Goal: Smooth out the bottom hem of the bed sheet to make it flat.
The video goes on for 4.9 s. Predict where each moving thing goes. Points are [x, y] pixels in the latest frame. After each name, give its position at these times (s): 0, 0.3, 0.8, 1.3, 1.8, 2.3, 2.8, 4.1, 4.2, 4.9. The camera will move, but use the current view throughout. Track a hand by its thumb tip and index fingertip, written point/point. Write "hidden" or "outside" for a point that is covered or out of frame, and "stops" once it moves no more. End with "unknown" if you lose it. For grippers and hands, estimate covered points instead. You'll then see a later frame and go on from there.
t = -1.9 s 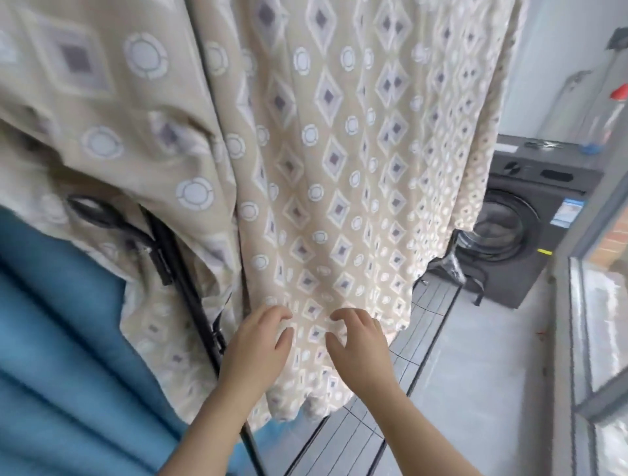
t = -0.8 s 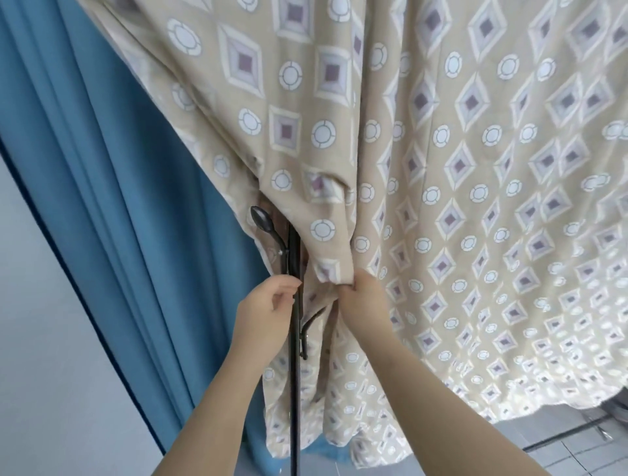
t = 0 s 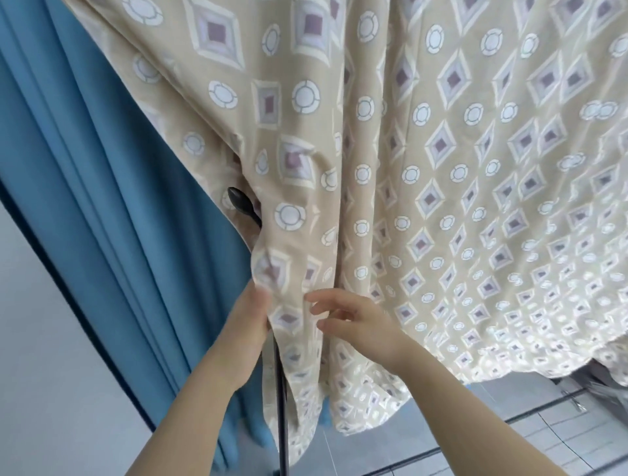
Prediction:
beige diamond-patterned bed sheet: [402, 186] [389, 195] [384, 213] [392, 225] [387, 241] [378, 239] [395, 257] [493, 230] [500, 232] [447, 279]
left hand: [275, 250]/[302, 255] [250, 274]/[260, 280] [247, 293]/[249, 300] [231, 328]/[221, 346] [226, 334]/[227, 341] [252, 354]/[221, 354] [345, 422]/[335, 417] [510, 300]/[490, 284] [524, 302]/[503, 285] [475, 386]/[482, 381]
right hand: [317, 321]/[302, 299] [348, 278]/[368, 262] [366, 249]/[376, 269] [367, 297]/[376, 309] [360, 313]/[371, 332] [361, 348]/[365, 357] [425, 400]/[425, 406] [541, 277]/[566, 283] [547, 285]/[568, 290] [516, 361]/[518, 368]

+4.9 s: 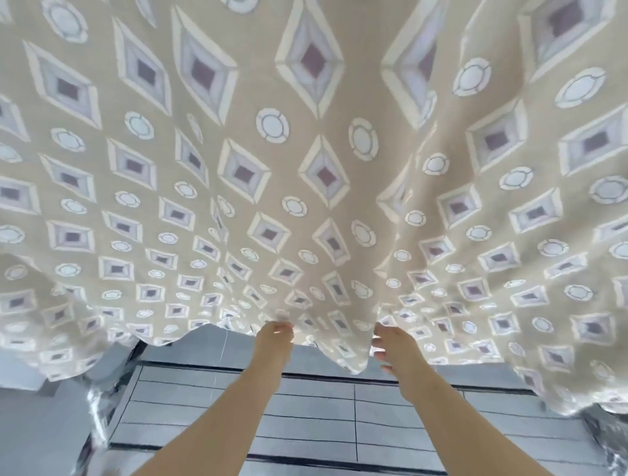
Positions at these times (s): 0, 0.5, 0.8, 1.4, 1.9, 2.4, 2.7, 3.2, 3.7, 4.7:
beige diamond-patterned bed sheet: [314, 177] [298, 246] [284, 260] [264, 250] [266, 244] [347, 243] [376, 241] [394, 244] [460, 261] [533, 264]
left hand: [285, 334]/[293, 332] [285, 313]/[289, 320] [278, 312]/[286, 304] [266, 336]/[269, 327] [266, 354]/[267, 345] [340, 354]/[341, 349] [346, 356]/[339, 348] [333, 352]/[326, 346] [440, 371]/[435, 366] [493, 389]/[481, 371]
right hand: [372, 327]/[369, 337] [348, 313]/[335, 318] [349, 305]/[344, 320] [366, 331]/[359, 324] [371, 345]/[371, 346] [448, 352]/[442, 348] [447, 364]/[449, 368] [426, 373]/[427, 372] [551, 397]/[542, 385] outside

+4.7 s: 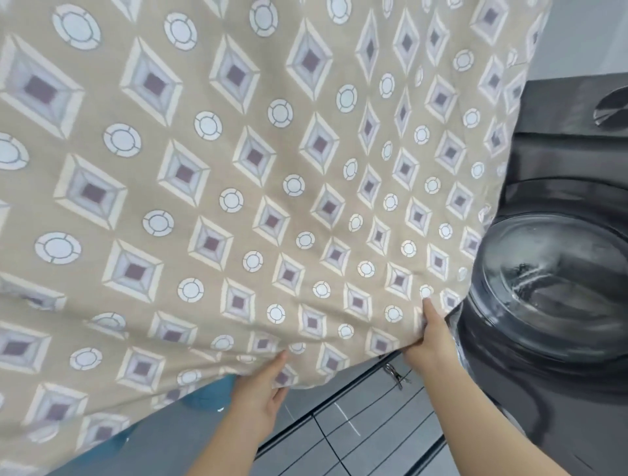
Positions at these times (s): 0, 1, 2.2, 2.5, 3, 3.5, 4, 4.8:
beige diamond-patterned bed sheet: [245, 191] [292, 197] [309, 205] [289, 211] [273, 217] [260, 224] [194, 236] [257, 250]
left hand: [290, 355]/[278, 348] [371, 324]/[365, 324] [342, 331]/[340, 335] [313, 335]/[309, 343] [287, 350]/[288, 350] [266, 369]/[264, 367] [165, 418]/[162, 410] [224, 389]/[228, 386]
right hand: [417, 293]/[409, 296] [484, 283]/[451, 281] [451, 310]/[446, 313] [419, 316]/[415, 321] [395, 324]/[389, 326] [358, 338]/[355, 341] [258, 369]/[257, 372] [244, 365]/[240, 369]

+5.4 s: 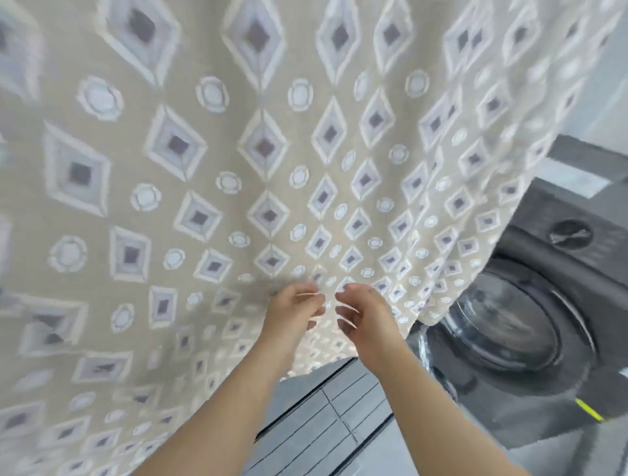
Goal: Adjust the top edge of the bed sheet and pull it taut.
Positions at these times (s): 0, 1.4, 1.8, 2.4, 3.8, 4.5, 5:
beige diamond-patterned bed sheet: [255, 191] [255, 191] outside outside outside outside outside
right hand: [341, 295]/[344, 288] outside outside outside outside outside outside

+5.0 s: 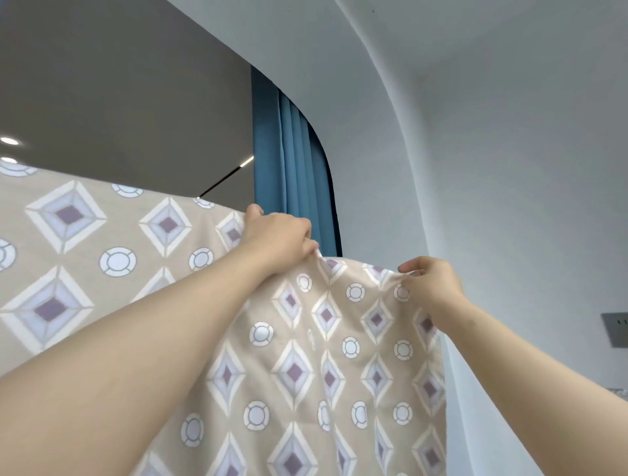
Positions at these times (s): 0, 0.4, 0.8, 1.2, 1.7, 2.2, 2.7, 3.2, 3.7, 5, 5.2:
beige diamond-patterned bed sheet: [245, 353] [262, 358] [235, 377] [235, 377] [235, 377] hidden outside outside outside outside outside
left hand: [312, 229]/[302, 240] [327, 245]/[316, 251] [315, 252]/[321, 249] [202, 243]/[216, 242] outside unknown
right hand: [414, 281]/[397, 270] [415, 289]/[411, 295] [383, 293]/[373, 288] [252, 245]/[240, 243] outside unknown

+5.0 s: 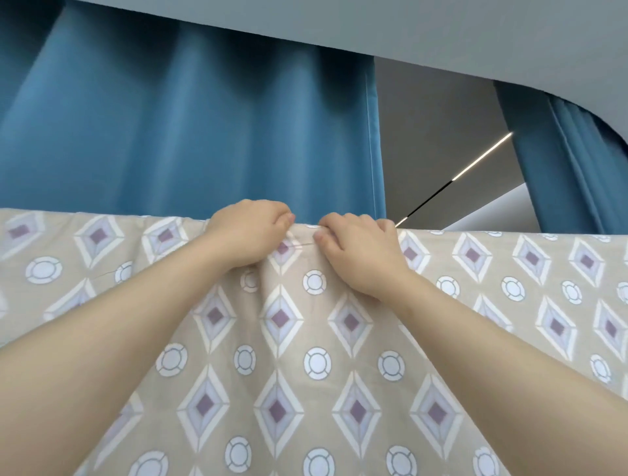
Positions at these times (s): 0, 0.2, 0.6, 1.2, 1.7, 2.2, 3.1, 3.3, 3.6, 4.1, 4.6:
beige diamond-patterned bed sheet: [314, 348] [292, 350] [268, 349] [245, 343] [172, 352] [175, 355] [147, 349] [141, 350] [118, 348] [116, 349] [182, 348]
left hand: [287, 207]/[286, 229] [240, 209]/[252, 224] [224, 201]/[222, 213] [176, 203]/[169, 235] [140, 203]/[123, 235] [119, 201]/[104, 234] [90, 197]/[95, 211] [86, 201]/[64, 230] [49, 193]/[45, 222] [56, 188]/[65, 207] [167, 202]/[184, 211]
right hand: [325, 221]/[325, 231] [324, 215]/[321, 232] [319, 213]/[323, 239] [264, 225]/[269, 231] [231, 212]/[238, 246] [235, 217]/[242, 250] [182, 205]/[180, 216] [155, 211]/[162, 232] [172, 201]/[174, 233] [138, 202]/[155, 223] [231, 205]/[240, 220]

